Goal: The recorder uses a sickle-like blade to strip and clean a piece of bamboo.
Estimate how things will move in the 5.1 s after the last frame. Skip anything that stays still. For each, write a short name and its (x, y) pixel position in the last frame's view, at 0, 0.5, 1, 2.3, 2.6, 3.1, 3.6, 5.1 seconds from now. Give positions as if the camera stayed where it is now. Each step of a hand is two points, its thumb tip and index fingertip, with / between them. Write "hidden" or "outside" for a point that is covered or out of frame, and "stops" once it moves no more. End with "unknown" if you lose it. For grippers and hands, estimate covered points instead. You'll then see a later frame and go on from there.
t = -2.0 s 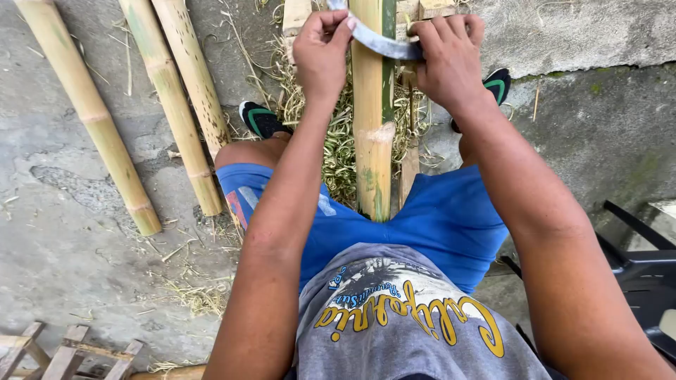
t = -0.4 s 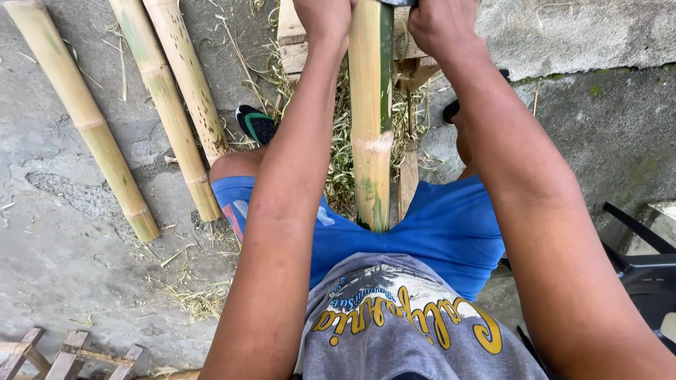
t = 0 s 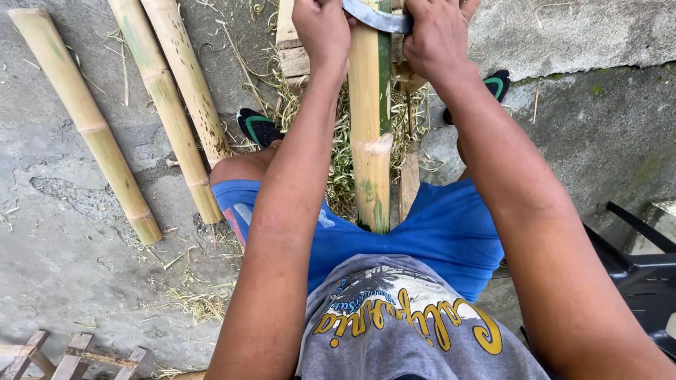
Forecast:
curved sickle blade: (374, 18) (382, 4) (366, 38) hidden (442, 34) (378, 28) (388, 36) (395, 20)
partly stripped green bamboo piece: (371, 122) (371, 122) (371, 122) (370, 142) (375, 136) (353, 152) stops
left hand: outside outside (333, 11)/(338, 16) (391, 178)/(340, 136) (391, 179)/(358, 131) (343, 19)/(339, 5) (336, 19)/(337, 35) unknown
right hand: (431, 23)/(416, 16) (424, 20)/(411, 8) (425, 33)/(418, 30) outside outside/(433, 12) (402, 41)/(416, 52) (395, 50)/(412, 55) (377, 16)/(389, 22)

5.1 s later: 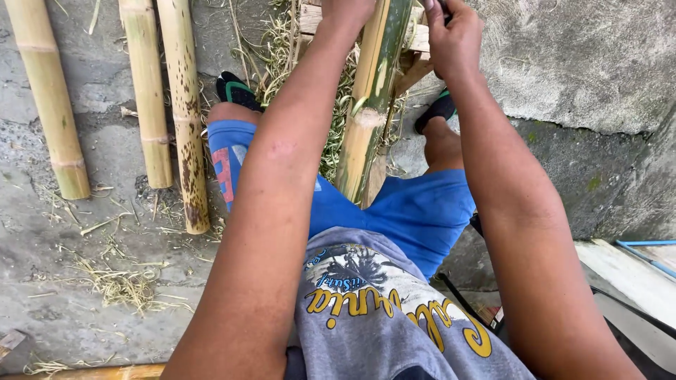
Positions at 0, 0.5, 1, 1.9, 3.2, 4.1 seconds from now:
curved sickle blade: (441, 8) (386, 59) (385, 68) (396, 26) (382, 109) (391, 56)
right hand: outside/(434, 11) (399, 72)/(410, 86) (398, 82)/(408, 91) (415, 37)/(421, 56) (400, 109)/(410, 119) (407, 64)/(418, 76)

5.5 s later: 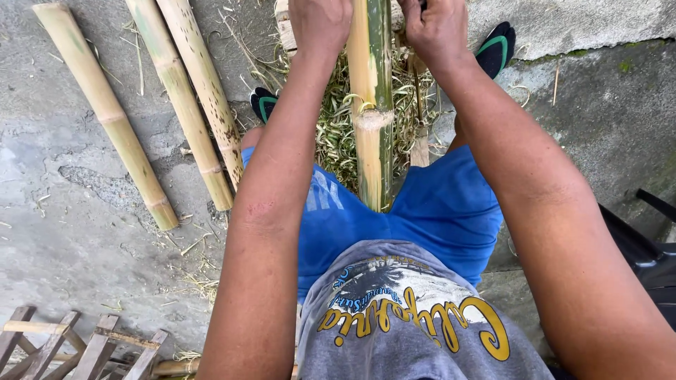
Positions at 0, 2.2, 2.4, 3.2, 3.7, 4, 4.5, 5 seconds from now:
curved sickle blade: (420, 4) hidden hidden (402, 113) (397, 61) (400, 106) (394, 129) (392, 95)

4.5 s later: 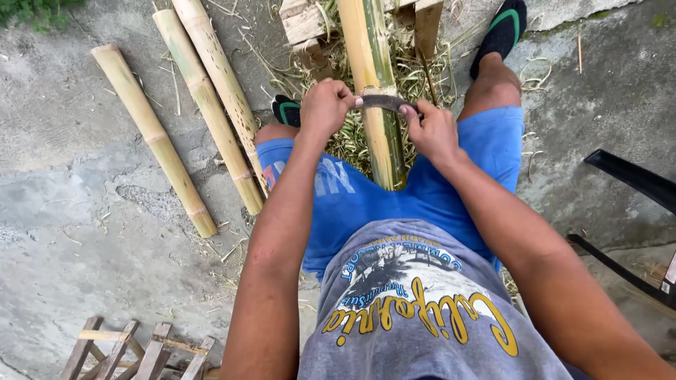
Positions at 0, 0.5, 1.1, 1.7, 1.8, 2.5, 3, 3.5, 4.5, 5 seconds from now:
curved sickle blade: (384, 101) (377, 66) (373, 82) (376, 74) (377, 75) (387, 74) (383, 73) (380, 44) (370, 9) outside
left hand: (360, 98)/(349, 100) (346, 72)/(342, 76) (344, 85)/(337, 89) (348, 81)/(339, 85) (349, 82)/(339, 87) (359, 71)/(350, 81) (353, 70)/(344, 78) (348, 49)/(336, 58) unknown
right hand: (405, 103)/(415, 111) (397, 75)/(410, 84) (391, 76)/(412, 81) (396, 75)/(417, 79) (397, 74)/(420, 79) (408, 73)/(429, 82) (405, 73)/(425, 83) (401, 51)/(420, 61) outside (390, 0)/(405, 12)

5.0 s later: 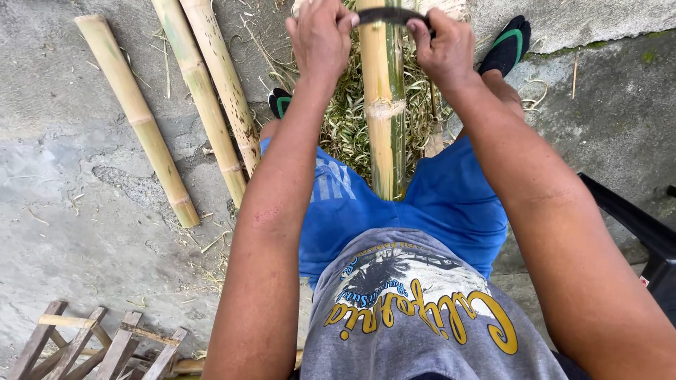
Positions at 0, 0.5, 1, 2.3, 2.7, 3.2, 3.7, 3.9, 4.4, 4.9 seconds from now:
curved sickle blade: (388, 14) (385, 63) outside hidden (398, 62) (395, 77) (394, 91) (395, 93) (395, 96) (396, 83)
left hand: (353, 17)/(345, 28) (352, 66)/(346, 73) outside outside (371, 63)/(360, 70) (363, 80)/(361, 86) (368, 78)/(363, 83) (366, 75)/(363, 79) (369, 83)/(363, 85) (368, 81)/(363, 87)
right hand: (411, 23)/(422, 36) (405, 66)/(426, 73) outside outside (415, 68)/(432, 78) (417, 82)/(426, 89) (415, 91)/(421, 101) (417, 94)/(420, 103) (411, 102)/(418, 117) (413, 101)/(418, 115)

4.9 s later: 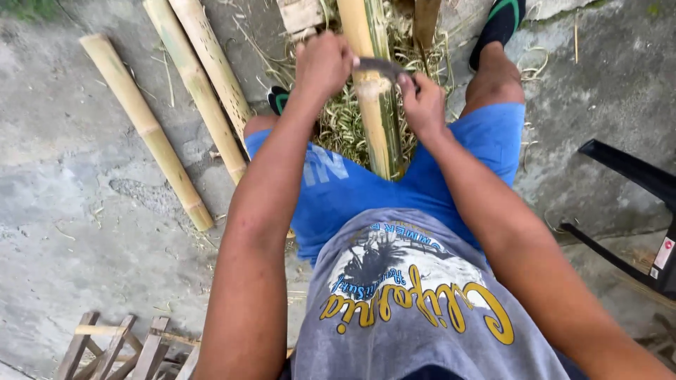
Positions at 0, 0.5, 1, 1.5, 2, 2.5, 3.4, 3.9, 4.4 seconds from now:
curved sickle blade: (381, 65) (386, 63) (383, 76) (383, 77) (382, 78) (380, 76) (370, 97) (380, 163) (373, 77)
left hand: (353, 67)/(348, 74) (358, 75)/(351, 77) (359, 72)/(350, 73) (358, 76)/(347, 75) (357, 76)/(348, 77) (352, 82)/(343, 85) (345, 105)/(340, 103) (355, 167)/(351, 167) (348, 83)/(340, 83)
right hand: (402, 83)/(409, 97) (401, 95)/(409, 107) (400, 81)/(408, 90) (398, 89)/(409, 97) (402, 90)/(409, 103) (398, 89)/(407, 97) (393, 104)/(401, 112) (399, 159)/(409, 162) (392, 82)/(399, 91)

